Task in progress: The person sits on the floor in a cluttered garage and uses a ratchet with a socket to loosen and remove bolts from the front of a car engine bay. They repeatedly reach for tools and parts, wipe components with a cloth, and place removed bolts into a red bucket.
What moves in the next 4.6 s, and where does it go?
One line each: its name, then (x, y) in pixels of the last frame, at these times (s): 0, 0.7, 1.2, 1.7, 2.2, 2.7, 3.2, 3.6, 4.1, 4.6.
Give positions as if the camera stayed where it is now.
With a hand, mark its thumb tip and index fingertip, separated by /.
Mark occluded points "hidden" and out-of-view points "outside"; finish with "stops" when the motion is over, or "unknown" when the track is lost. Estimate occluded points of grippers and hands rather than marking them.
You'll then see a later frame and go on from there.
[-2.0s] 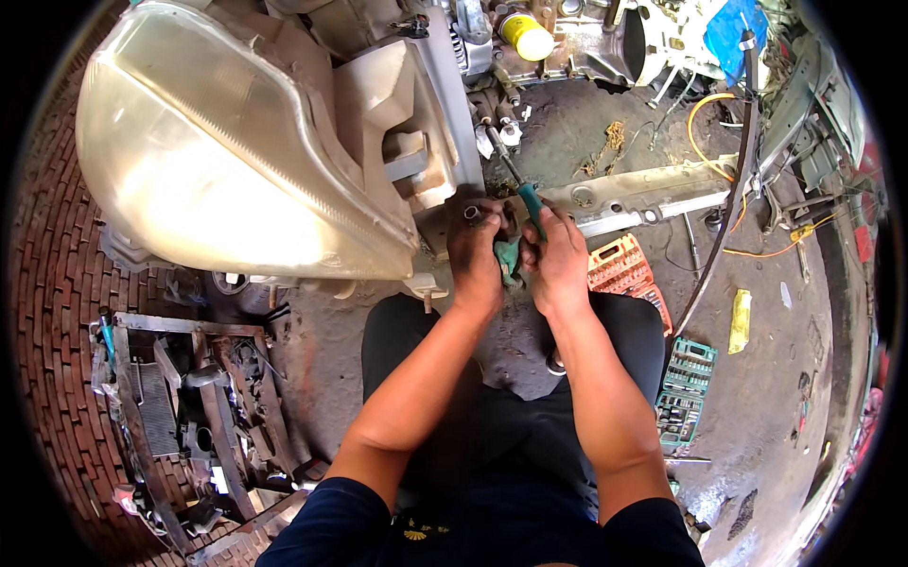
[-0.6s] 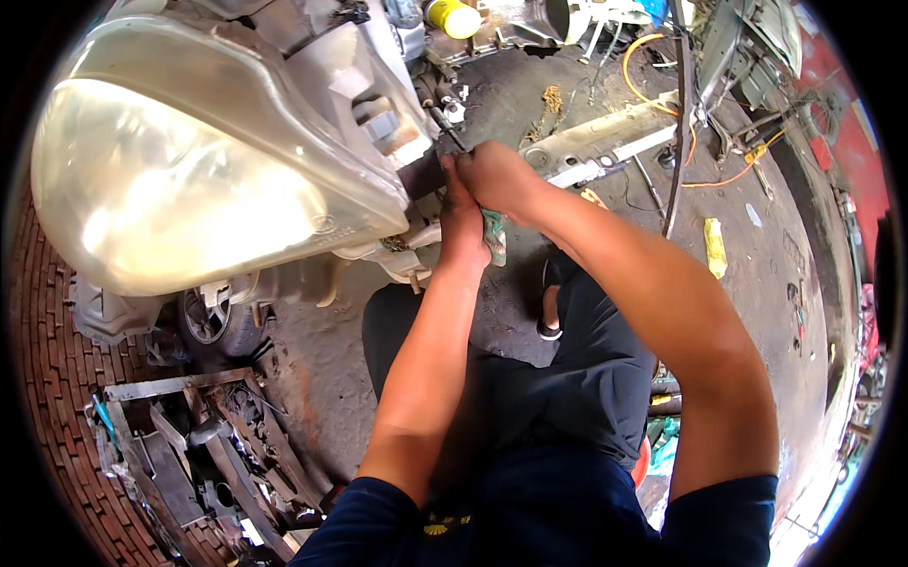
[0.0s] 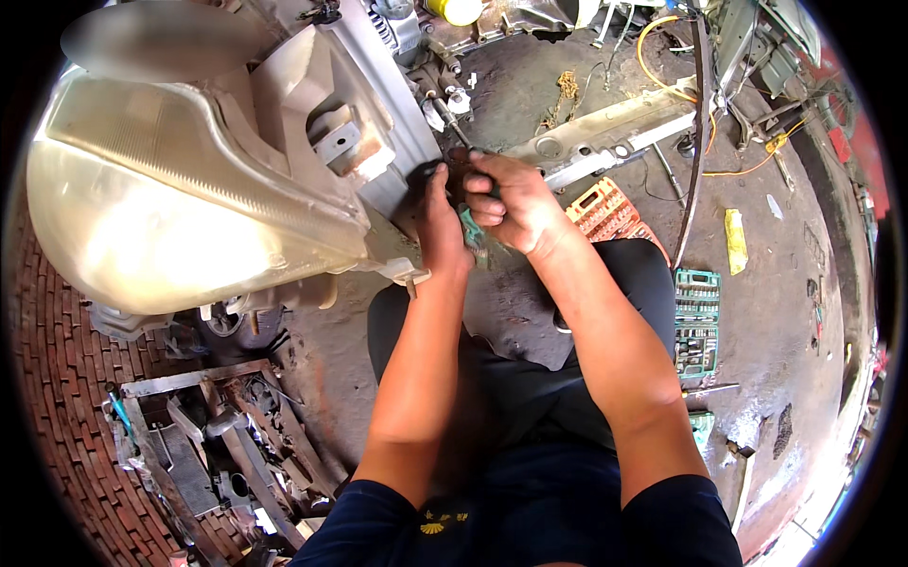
green rag: (472, 232) (466, 239) (469, 251) (466, 237) stops
left hand: (438, 166)/(455, 166) (436, 180)/(455, 179) (436, 181)/(458, 181) (437, 177)/(455, 174) (442, 175)/(457, 174) (438, 172)/(462, 170) (441, 170)/(465, 173) (444, 193)/(476, 197) (434, 171)/(460, 170) (439, 171)/(463, 173)
right hand: (480, 154)/(460, 163) (478, 170)/(467, 172) (488, 157)/(466, 169) (477, 167)/(463, 174) (470, 183)/(480, 167) (469, 171)/(469, 181) (482, 164)/(462, 174) (498, 159)/(468, 168) (475, 179)/(487, 154) (475, 197)/(488, 163)

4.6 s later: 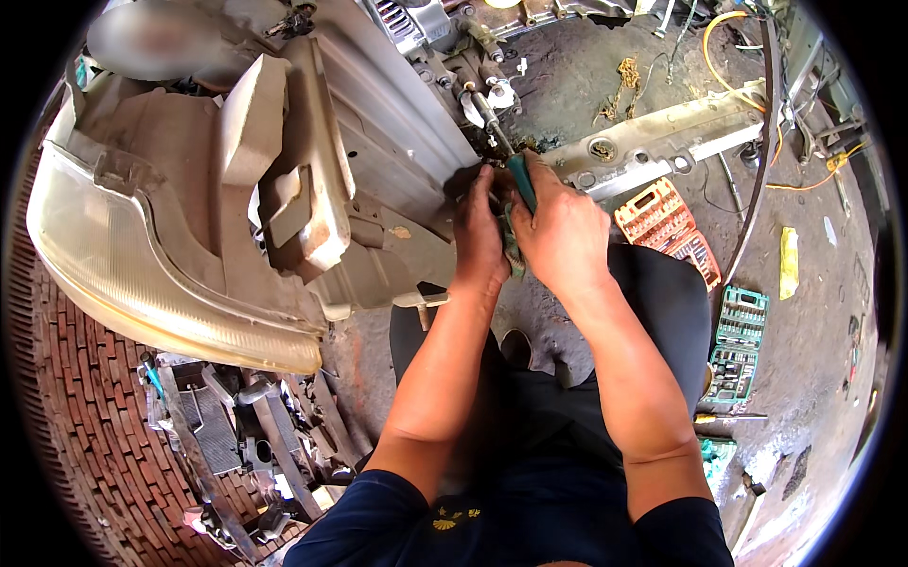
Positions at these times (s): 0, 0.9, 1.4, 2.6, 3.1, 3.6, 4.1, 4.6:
green rag: (511, 248) (513, 238) (515, 249) (512, 233) (508, 231) (515, 242) (509, 238) (514, 230)
left hand: (481, 170)/(507, 174) (483, 166)/(507, 167) (500, 165)/(520, 170) (501, 155)/(537, 169) (508, 156)/(539, 174) (522, 156)/(534, 178) (504, 153)/(541, 166) (513, 153)/(531, 172)
right hand: (517, 204)/(535, 165) (519, 188)/(529, 155) (520, 208)/(533, 162) (545, 188)/(525, 231) (550, 185)/(532, 224) (523, 213)/(556, 218) (542, 186)/(532, 218) (528, 207)/(533, 238)

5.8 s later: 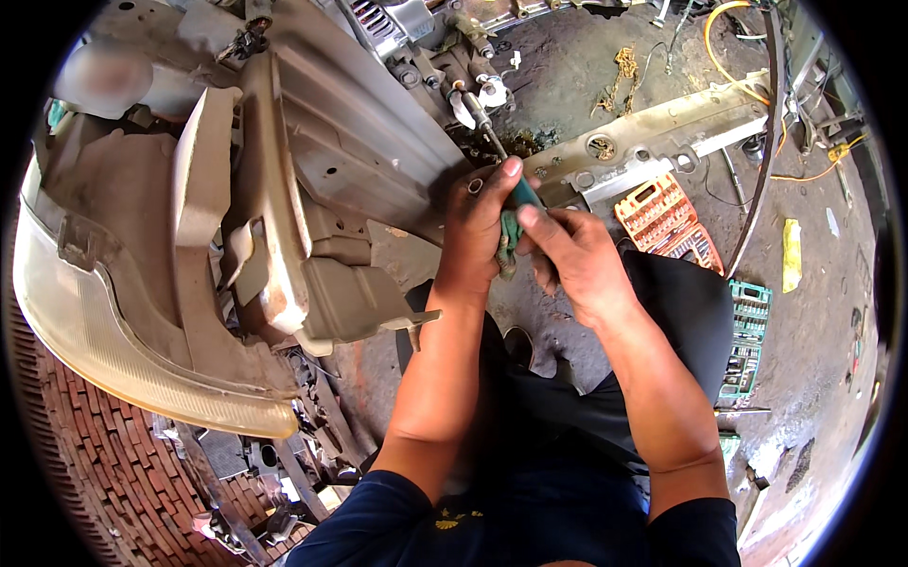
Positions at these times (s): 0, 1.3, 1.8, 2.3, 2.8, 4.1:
teal-handled socket driver: (509, 164) (523, 216) (511, 227) (506, 216) stops
short steel socket: (475, 186) (513, 248) (507, 272) (502, 262) stops
left hand: (509, 158)/(528, 175) (553, 229)/(547, 226) (550, 253)/(537, 249) (549, 241)/(539, 240) stops
right hand: (524, 209)/(523, 247) (530, 111)/(528, 137) (481, 97)/(461, 112) (474, 98)/(468, 111) (469, 96)/(469, 111) (466, 107)/(467, 119)

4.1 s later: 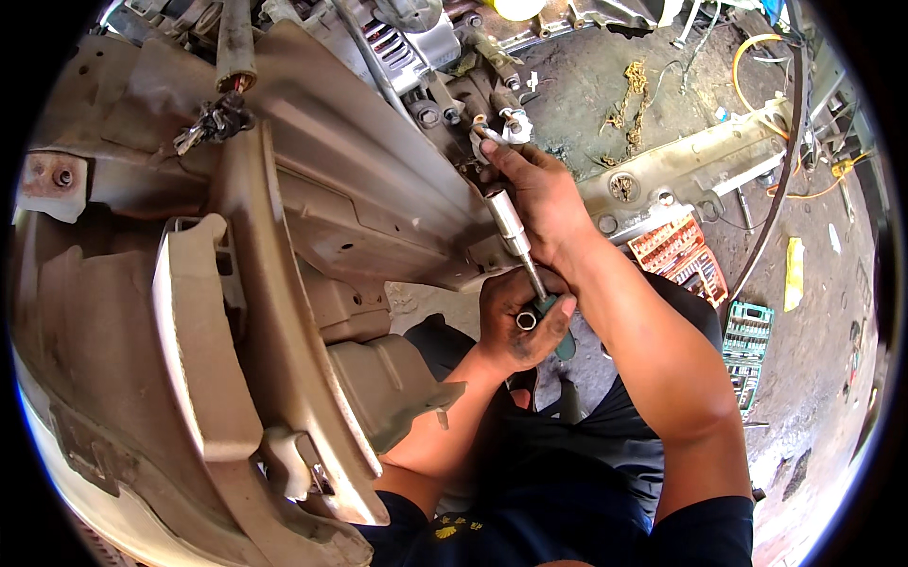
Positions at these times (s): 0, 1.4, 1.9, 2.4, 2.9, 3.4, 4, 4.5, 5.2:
teal-handled socket driver: (532, 274) (531, 291) (537, 313) (544, 309) (484, 358) (519, 494) (604, 519) (621, 527) (710, 498)
green rag: hidden hidden (579, 348) (587, 358) (565, 430) (537, 498) (608, 543) (610, 526) (680, 506)
short steel socket: (525, 320) (540, 333) (540, 340) (540, 336) (484, 399) (505, 516) (580, 542) (594, 553) (684, 524)
long metal bolt: (491, 136) hidden (665, 226) (629, 268) hidden hidden (649, 492) (681, 512) (694, 501)
left hand: (574, 303)/(564, 298) (579, 313)/(573, 306) (575, 325)/(573, 313) (579, 330)/(581, 312) (521, 356)/(525, 336) (546, 481)/(548, 445) (640, 512)/(651, 482) (649, 513)/(638, 475) (715, 496)/(703, 465)
right hand: (488, 144)/(487, 156) (613, 214)/(622, 213) (675, 221)/(675, 220) (643, 282)/(656, 260) (579, 401)/(596, 367) (607, 496)/(592, 479) (648, 501)/(661, 490) (664, 527)/(686, 507) (734, 497)/(711, 488)

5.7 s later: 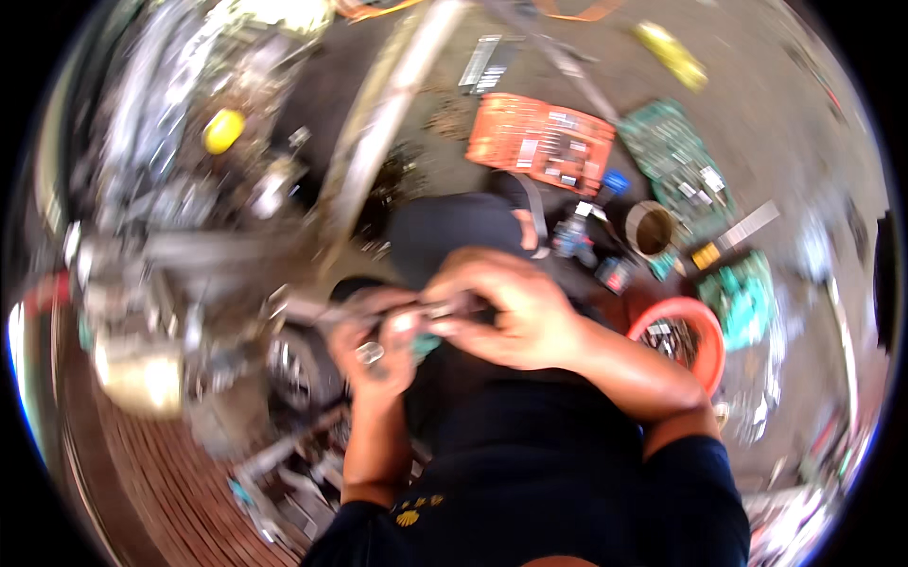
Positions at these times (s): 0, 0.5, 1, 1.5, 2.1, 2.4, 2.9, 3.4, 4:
teal-handled socket driver: (355, 318) (346, 367) (333, 424) (329, 439) (327, 440) (328, 457) (331, 453) (301, 374) (581, 175)
green rag: (424, 344) (398, 412) (385, 453) (377, 460) (367, 463) (361, 474) (368, 465) (464, 365) (569, 234)
short steel socket: (370, 353) (365, 390) (351, 436) (344, 448) (333, 454) (339, 471) (343, 464) (344, 398) hidden
long metal bolt: (443, 306) (388, 359) (354, 402) (340, 402) (336, 424) hidden hidden hidden hidden
left hand: (410, 317)/(378, 298) (368, 375)/(375, 365) (339, 427)/(352, 417) (331, 444)/(334, 428) (317, 451)/(324, 440) (317, 468)/(331, 456) (319, 457)/(327, 447) (356, 408)/(313, 375) (330, 363)/(313, 328)
right hand: (442, 326)/(440, 297) (395, 369)/(386, 349) (362, 415)/(356, 399) (336, 408)/(331, 390) (340, 433)/(330, 412) (356, 462)/(334, 427) (353, 455)/(331, 427) (339, 418)/(326, 370) (569, 209)/(578, 204)

